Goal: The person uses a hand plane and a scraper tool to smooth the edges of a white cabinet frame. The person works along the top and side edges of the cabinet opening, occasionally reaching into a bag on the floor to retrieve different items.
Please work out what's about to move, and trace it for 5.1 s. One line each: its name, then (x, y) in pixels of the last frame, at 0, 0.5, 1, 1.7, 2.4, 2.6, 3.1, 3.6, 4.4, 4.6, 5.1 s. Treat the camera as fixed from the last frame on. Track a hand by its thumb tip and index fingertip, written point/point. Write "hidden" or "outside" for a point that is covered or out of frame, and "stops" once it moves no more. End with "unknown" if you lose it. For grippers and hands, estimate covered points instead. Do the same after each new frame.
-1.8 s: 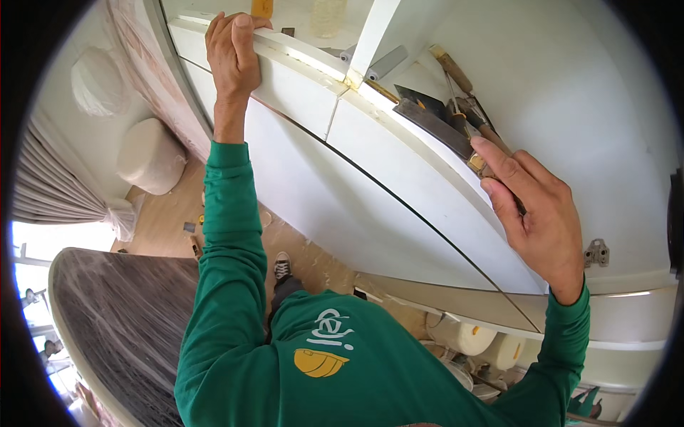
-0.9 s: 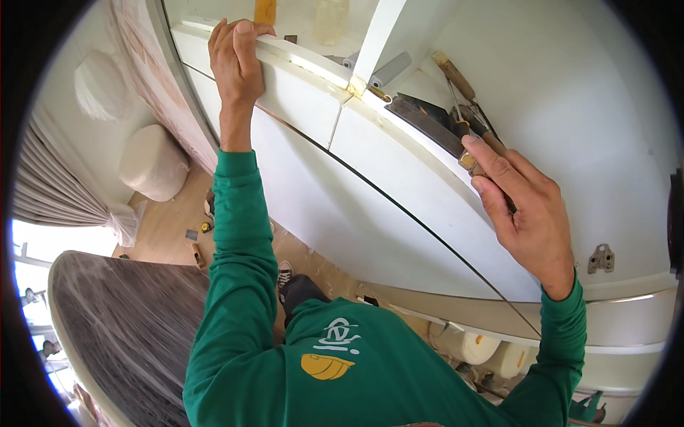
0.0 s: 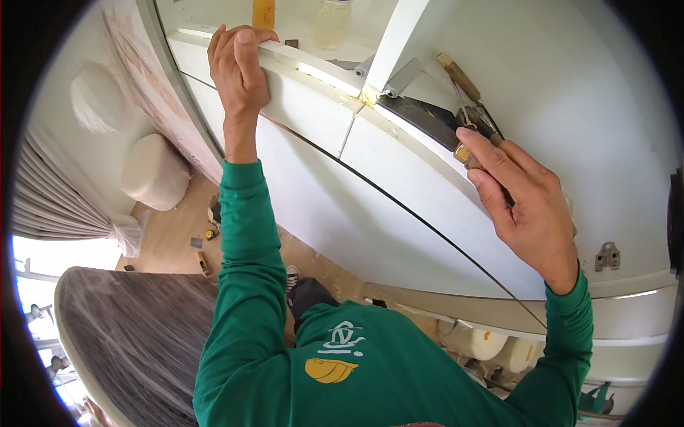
wide chisel with wooden handle: (452, 145) (502, 180) (510, 204) (510, 198) (509, 192) (503, 185) (496, 165) (490, 166) (475, 164) (475, 164) (466, 161)
left hand: (245, 34)/(276, 41) (391, 134)/(358, 95) (307, 137)/(321, 118) (337, 114)/(346, 86) (253, 18)/(259, 8) (252, 19)/(266, 24) (248, 34)/(268, 39) stops
right hand: (475, 174)/(464, 133) (522, 215)/(522, 168) (533, 236)/(528, 193) (546, 207)/(547, 172) (523, 218)/(523, 181) (524, 211)/(519, 172) (524, 195)/(509, 156) (520, 200)/(505, 152) (495, 194)/(485, 150) (494, 195)/(484, 150) (486, 192)/(476, 146)

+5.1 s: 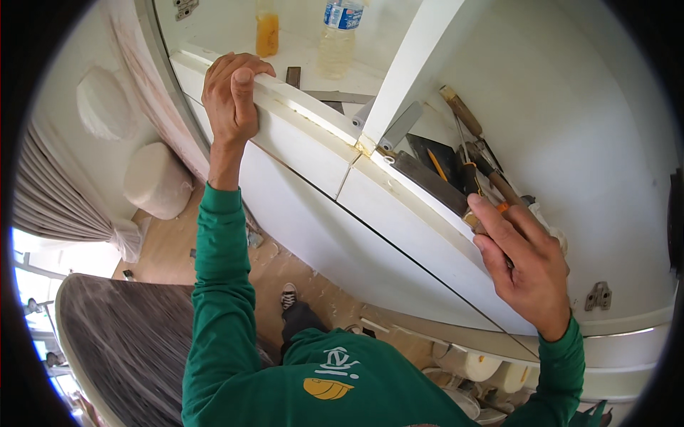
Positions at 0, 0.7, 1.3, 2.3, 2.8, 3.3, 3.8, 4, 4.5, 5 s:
wide chisel with wooden handle: (463, 209) (460, 201) (492, 288) (487, 280) (518, 248) (499, 225) (499, 220) (500, 220) (490, 219) (482, 220)
left hand: (244, 68)/(268, 72) (354, 142)/(334, 115) (411, 263)/(419, 213) (388, 267)/(390, 220) (254, 218)/(262, 198) (295, 84)/(309, 66) (279, 76)/(298, 85) stops
right hand: (480, 240)/(474, 196) (483, 231)/(477, 187) (512, 314)/(511, 273) (513, 307)/(507, 267) (539, 280)/(540, 236) (524, 255)/(518, 211) (532, 253)/(516, 205) (527, 251)/(514, 204) (515, 251)/(505, 207) (502, 249)/(495, 205)

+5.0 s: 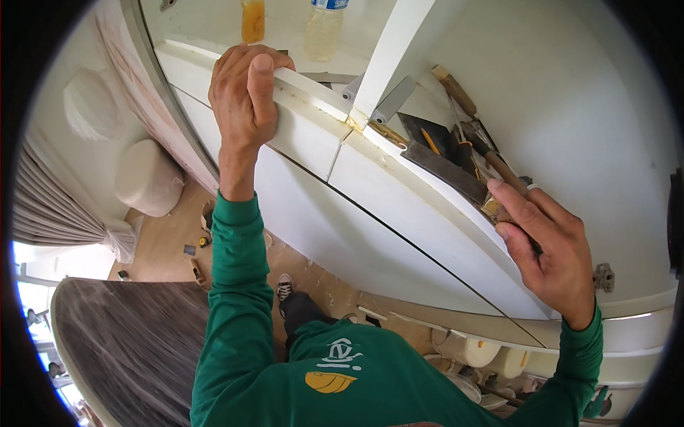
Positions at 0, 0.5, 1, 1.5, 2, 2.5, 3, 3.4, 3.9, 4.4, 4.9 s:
wide chisel with wooden handle: (481, 197) (475, 195) (466, 188) (480, 197) (464, 193) (450, 187) (506, 223) (519, 241) (494, 193) (489, 191) (470, 190)
left hand: (262, 58)/(284, 67) (262, 59)/(285, 66) (261, 59)/(287, 66) (260, 59)/(286, 66) (262, 60)/(286, 66) (262, 59)/(287, 67) (341, 134)/(324, 118) (252, 115)/(250, 113) (271, 45)/(280, 39) (258, 49)/(282, 62) (252, 51)/(278, 65)
right hand: (503, 227)/(494, 181) (501, 228)/(489, 180) (486, 219)/(479, 171) (500, 224)/(492, 178) (484, 224)/(473, 175) (472, 219)/(459, 169) (518, 256)/(525, 212) (529, 271)/(539, 234) (521, 221)/(510, 181) (521, 220)/(502, 173) (491, 219)/(482, 174)

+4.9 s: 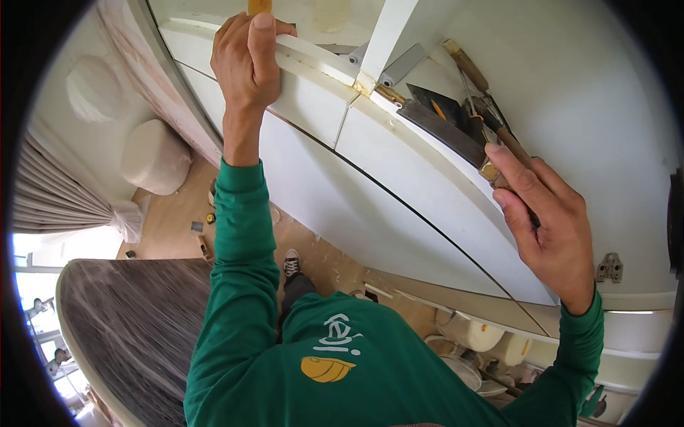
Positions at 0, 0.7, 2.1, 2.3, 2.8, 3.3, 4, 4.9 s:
wide chisel with wooden handle: (481, 161) (461, 143) (532, 205) (528, 214) (524, 218) (521, 205) (506, 189) (498, 190)
left hand: (258, 20)/(284, 35) (264, 20)/(292, 35) (399, 131)/(352, 49) (368, 114)/(326, 34) (248, 5)/(270, 21) (230, 8)/(264, 32) (227, 12)/(262, 31) (226, 12)/(263, 31)
right hand: (502, 193)/(493, 145) (488, 176)/(477, 129) (553, 240)/(551, 195) (545, 245)/(546, 204) (539, 242)/(540, 204) (535, 234)/(536, 193) (526, 217)/(524, 179) (518, 220)/(514, 180)

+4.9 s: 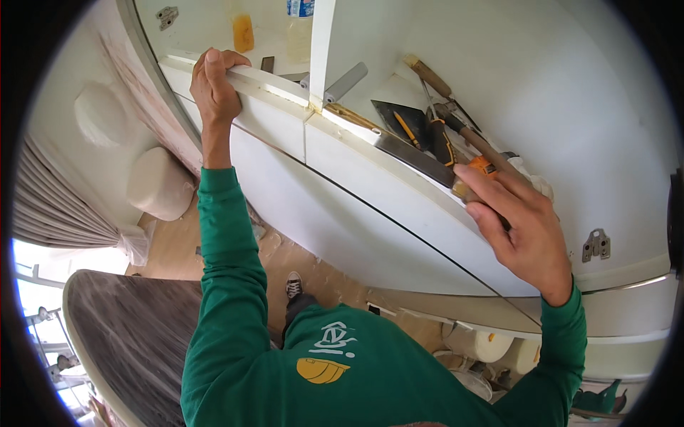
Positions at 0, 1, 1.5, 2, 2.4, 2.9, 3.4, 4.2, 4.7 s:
wide chisel with wooden handle: (451, 180) (477, 204) (482, 199) (479, 190) (463, 177) (465, 167) (458, 170) (443, 171) (449, 178)
left hand: (211, 53)/(244, 67) (215, 61)/(225, 54) (331, 118)/(338, 109) (206, 40)/(213, 41) (202, 45)/(212, 43) (200, 48)/(209, 48) (198, 48)/(207, 46) (201, 47)/(212, 44) (201, 49)/(213, 46)
right hand: (478, 208)/(464, 168) (500, 232)/(492, 188) (503, 226)/(496, 188) (500, 216)/(490, 175) (487, 203)/(475, 163) (494, 198)/(478, 157) (483, 198)/(468, 160) (467, 195)/(455, 158) (466, 198)/(453, 163)

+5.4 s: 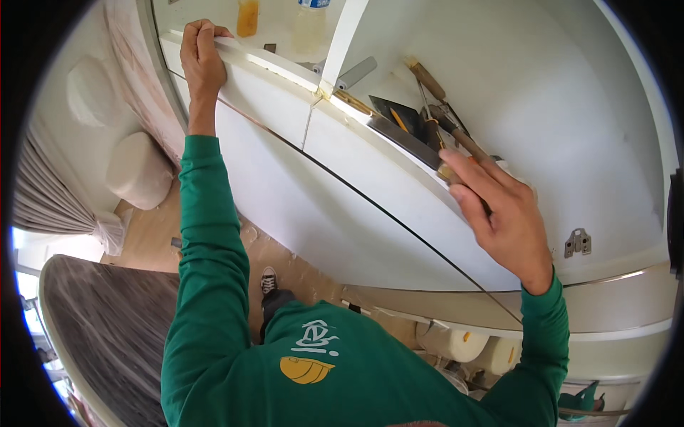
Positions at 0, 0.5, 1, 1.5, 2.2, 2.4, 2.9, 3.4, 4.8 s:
wide chisel with wooden handle: (438, 164) (472, 186) (467, 169) (476, 181) (453, 176) (447, 167) (446, 168) (440, 168) (434, 159)
right hand: (459, 189)/(449, 151) (488, 212)/(479, 174) (486, 197)/(474, 156) (495, 207)/(483, 164) (474, 200)/(464, 163) (469, 191)/(457, 154) (465, 192)/(456, 154) (460, 193)/(452, 156) (452, 193)/(445, 156)

